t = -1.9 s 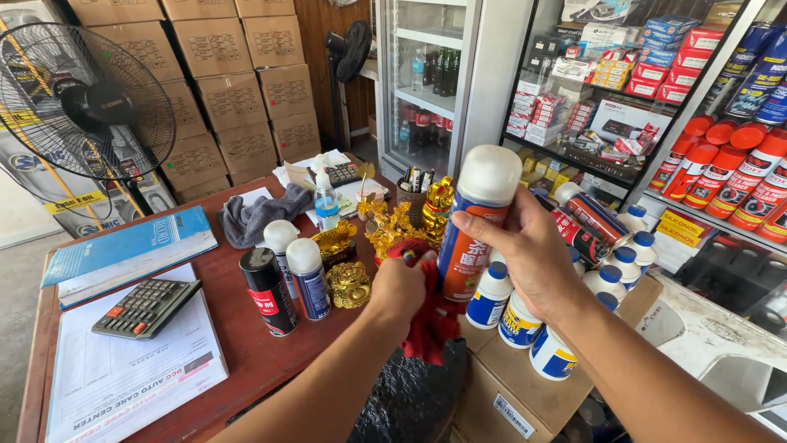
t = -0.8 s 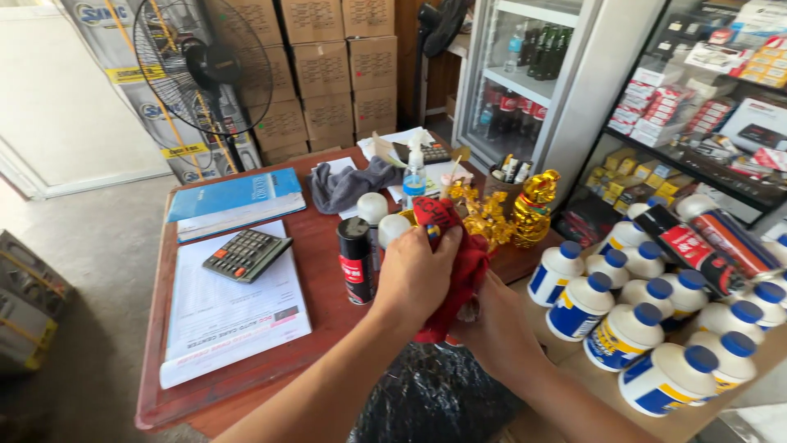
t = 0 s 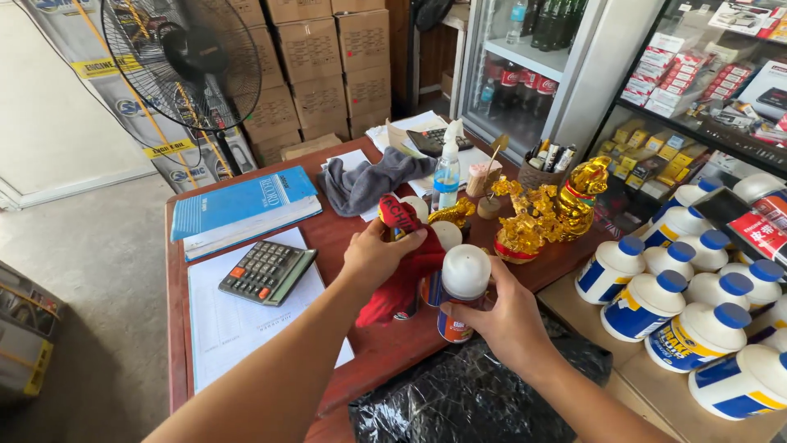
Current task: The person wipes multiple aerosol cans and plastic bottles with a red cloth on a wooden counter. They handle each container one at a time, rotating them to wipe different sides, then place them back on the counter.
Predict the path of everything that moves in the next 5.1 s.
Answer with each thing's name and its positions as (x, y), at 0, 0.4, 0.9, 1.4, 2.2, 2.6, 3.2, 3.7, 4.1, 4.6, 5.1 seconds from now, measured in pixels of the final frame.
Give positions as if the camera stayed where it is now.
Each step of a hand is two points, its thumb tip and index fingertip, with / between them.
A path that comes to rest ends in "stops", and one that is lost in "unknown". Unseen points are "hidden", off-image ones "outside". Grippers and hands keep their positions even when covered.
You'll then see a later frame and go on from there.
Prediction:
red cloth: (403, 268) (406, 260) (398, 253) (422, 231) (361, 222) (510, 152) (679, 246) (689, 244) (730, 228) (743, 205) (727, 218)
orange and blue aerosol can with white cap: (461, 293) (440, 289) stops
black aerosol can with red label: (746, 226) (746, 226) (746, 226) (746, 226) (746, 226) (746, 226) (741, 232) (695, 226) (728, 208) (725, 267) (742, 282)
left hand: (422, 237)/(403, 225) (409, 225)/(395, 221) (388, 212)/(380, 210) (431, 240)/(410, 223) (361, 188)/(349, 184) (512, 110)/(510, 100) (658, 200)/(672, 199) (665, 204)/(679, 203) (705, 169)/(719, 183) (767, 186)/(704, 161) (779, 159)/(758, 173)
right hand: (444, 308)/(468, 254) (425, 303)/(444, 267) (428, 306)/(448, 271) (430, 305)/(455, 270) (429, 311)/(463, 283) (537, 299)/(566, 278) (766, 277)/outside (716, 261)/(745, 223) (738, 236)/(779, 213) (733, 272)/(772, 250) (762, 308)/(780, 265)

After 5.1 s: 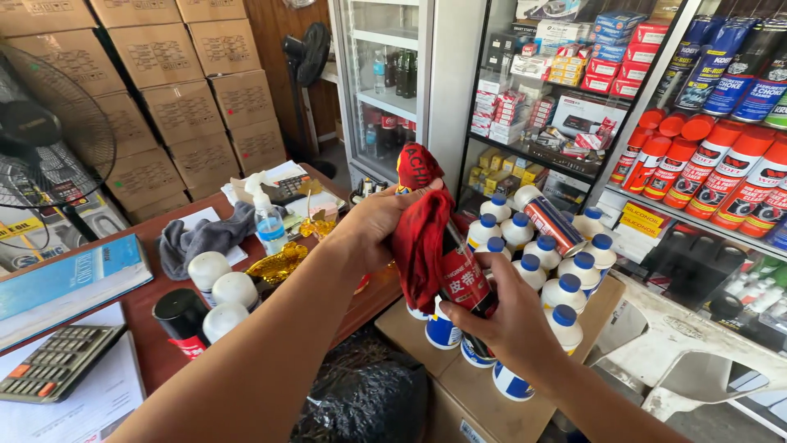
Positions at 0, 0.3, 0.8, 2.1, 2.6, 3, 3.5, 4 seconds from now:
red cloth: (421, 234) (381, 226) (481, 304) (434, 325) (410, 324) (413, 317) (419, 306) (415, 299)
black aerosol can with red label: (465, 283) (427, 270) (470, 226) (462, 254) (432, 237) (436, 241) (451, 233) (455, 233)
left hand: (433, 183)/(438, 194) (397, 184)/(421, 205) (493, 265)/(464, 255) (436, 246)/(465, 271) (440, 295)/(429, 278) (444, 285)/(432, 274) (449, 276)/(426, 266) (454, 263)/(447, 270)
right hand: (442, 307)/(466, 266) (423, 291)/(440, 259) (538, 202)/(451, 214) (433, 229)/(448, 214) (412, 205)/(425, 190) (430, 204)/(428, 206) (440, 203)/(442, 202) (448, 192)/(446, 197)

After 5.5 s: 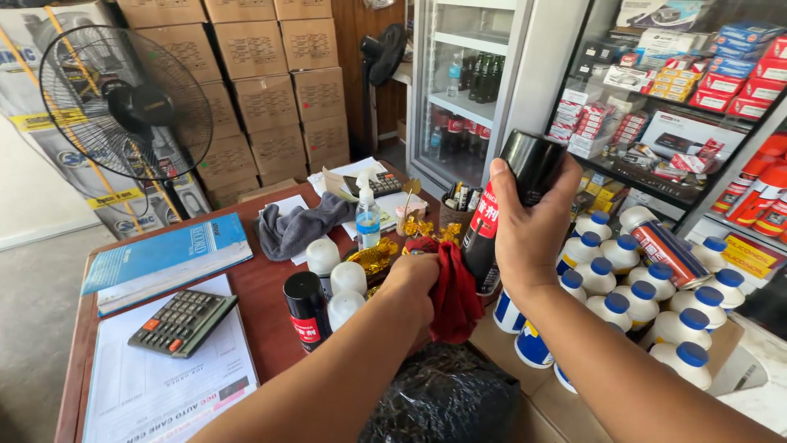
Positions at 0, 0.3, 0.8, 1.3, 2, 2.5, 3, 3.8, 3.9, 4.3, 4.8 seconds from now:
red cloth: (453, 293) (428, 253) (311, 219) (239, 244) (226, 237) (375, 152) (568, 230) (612, 244) (621, 236) (637, 227) (609, 235)
black aerosol can with red label: (504, 209) (491, 162) (374, 158) (266, 227) (288, 293) (286, 271) stops
orange and blue aerosol can with white cap: (664, 247) (664, 247) (664, 247) (664, 247) (664, 247) (664, 247) (662, 241) (647, 241) (658, 231) (664, 258) (665, 299)
left hand: (449, 257)/(472, 258) (430, 202)/(444, 209) (319, 173)/(323, 180) (232, 209)/(233, 214) (209, 186)/(228, 197) (314, 131)/(359, 104) (518, 189)/(561, 190) (570, 199)/(620, 210) (570, 192)/(622, 203) (668, 212)/(571, 184) (646, 196)/(641, 215)
right hand: (499, 162)/(542, 150) (492, 122)/(531, 116) (380, 132)/(407, 130) (252, 220)/(280, 183) (273, 280)/(287, 237) (478, 224)/(493, 221) (659, 261)/(676, 249) (653, 249)/(670, 269) (666, 241)/(670, 265) (660, 281)/(692, 274) (696, 301)/(651, 301)

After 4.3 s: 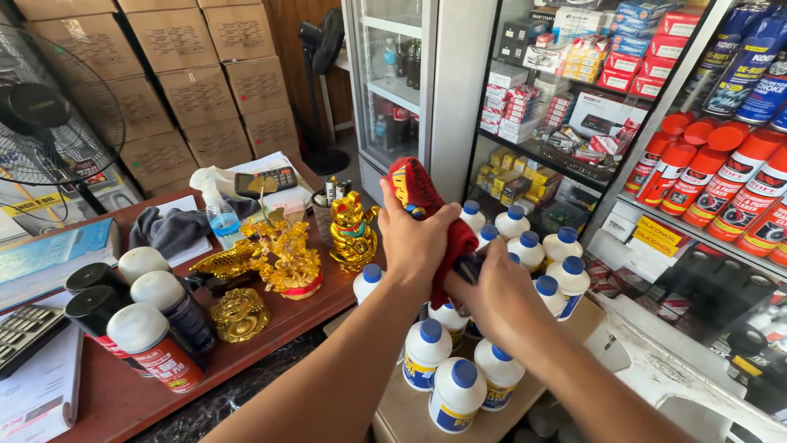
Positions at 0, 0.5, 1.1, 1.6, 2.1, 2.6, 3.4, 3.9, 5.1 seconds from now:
red cloth: (437, 221) (345, 239) (273, 233) (302, 248) (291, 239) (367, 278) (304, 338) (336, 321) (333, 314)
orange and blue aerosol can with white cap: (457, 252) (382, 310) (263, 289) (309, 304) (303, 300) (344, 225) (394, 249) (364, 262) (378, 260)
left hand: (456, 205)/(381, 179) (362, 196)/(387, 214) (228, 177)/(292, 185) (299, 213)/(276, 208) (258, 170)/(304, 197) (365, 225)/(375, 233) (323, 246)/(361, 292) (332, 268)/(344, 280) (330, 260)/(332, 280)
right hand: (447, 277)/(489, 267) (401, 306)/(406, 302) (313, 286)/(319, 305) (308, 320)/(361, 308) (341, 272)/(332, 300) (405, 221)/(411, 227) (412, 179)/(405, 195) (368, 224)/(383, 216) (353, 232)/(384, 219)

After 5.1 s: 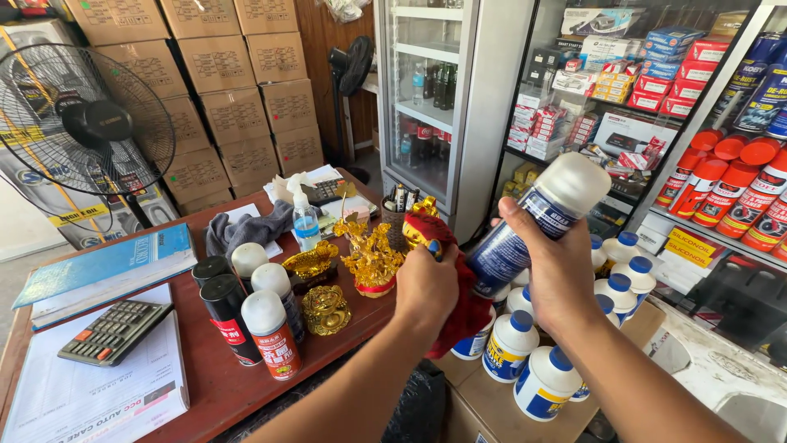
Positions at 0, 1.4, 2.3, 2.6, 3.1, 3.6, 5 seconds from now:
red cloth: (453, 289) (290, 214) (167, 311) (164, 412) (209, 411) (155, 362) (565, 371)
orange and blue aerosol can with white cap: (535, 228) (337, 324) (206, 361) (227, 349) (248, 343) (225, 353) (225, 353)
left hand: (453, 241)/(445, 261) (301, 200)/(310, 236) (148, 260)/(169, 291) (196, 339)/(204, 358) (220, 343)/(225, 356) (166, 309)/(182, 324) (487, 310)/(511, 308)
right hand: (508, 207)/(525, 198) (344, 241)/(311, 310) (179, 398)/(202, 325) (206, 379)/(226, 327) (250, 375)/(260, 356) (255, 362)/(268, 375) (631, 387)/(638, 369)

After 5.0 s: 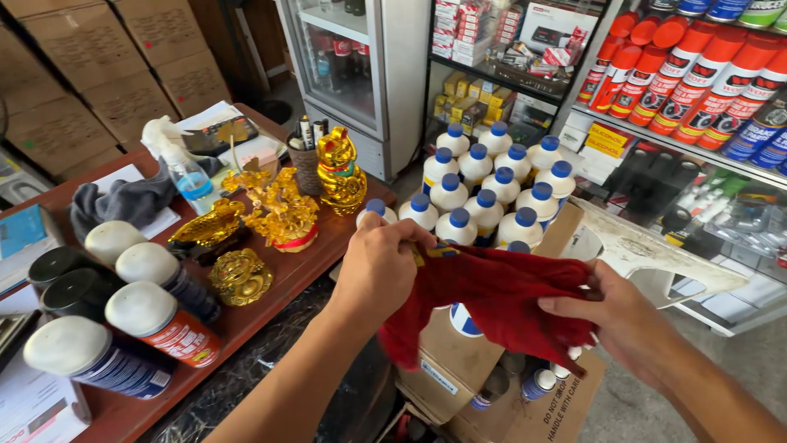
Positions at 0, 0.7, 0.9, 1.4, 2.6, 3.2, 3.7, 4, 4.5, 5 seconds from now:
red cloth: (486, 295) (499, 305) (504, 302) (495, 251) (403, 206) (423, 240) (393, 226) (380, 227) (473, 251) (441, 247)
white brake fluid bottle with blue cap: (466, 317) (495, 296) (504, 288) (533, 267) (506, 260) (471, 286) (460, 274) (459, 277) (464, 222) (448, 203)
left hand: (403, 250)/(429, 244) (497, 296)/(489, 276) (499, 290)/(493, 267) (521, 189)/(471, 170) (387, 167)/(441, 160) (426, 191)/(435, 180) (390, 159)/(415, 164) (400, 177)/(426, 149) (442, 216)/(433, 182) (449, 191)/(416, 174)
right hand: (547, 297)/(554, 278) (527, 299)/(523, 275) (541, 297)/(536, 280) (524, 252)/(492, 245) (551, 219)/(466, 260) (457, 237)/(437, 273) (457, 229)/(419, 271) (472, 220)/(422, 277) (497, 196)/(457, 219) (480, 223)/(474, 204)

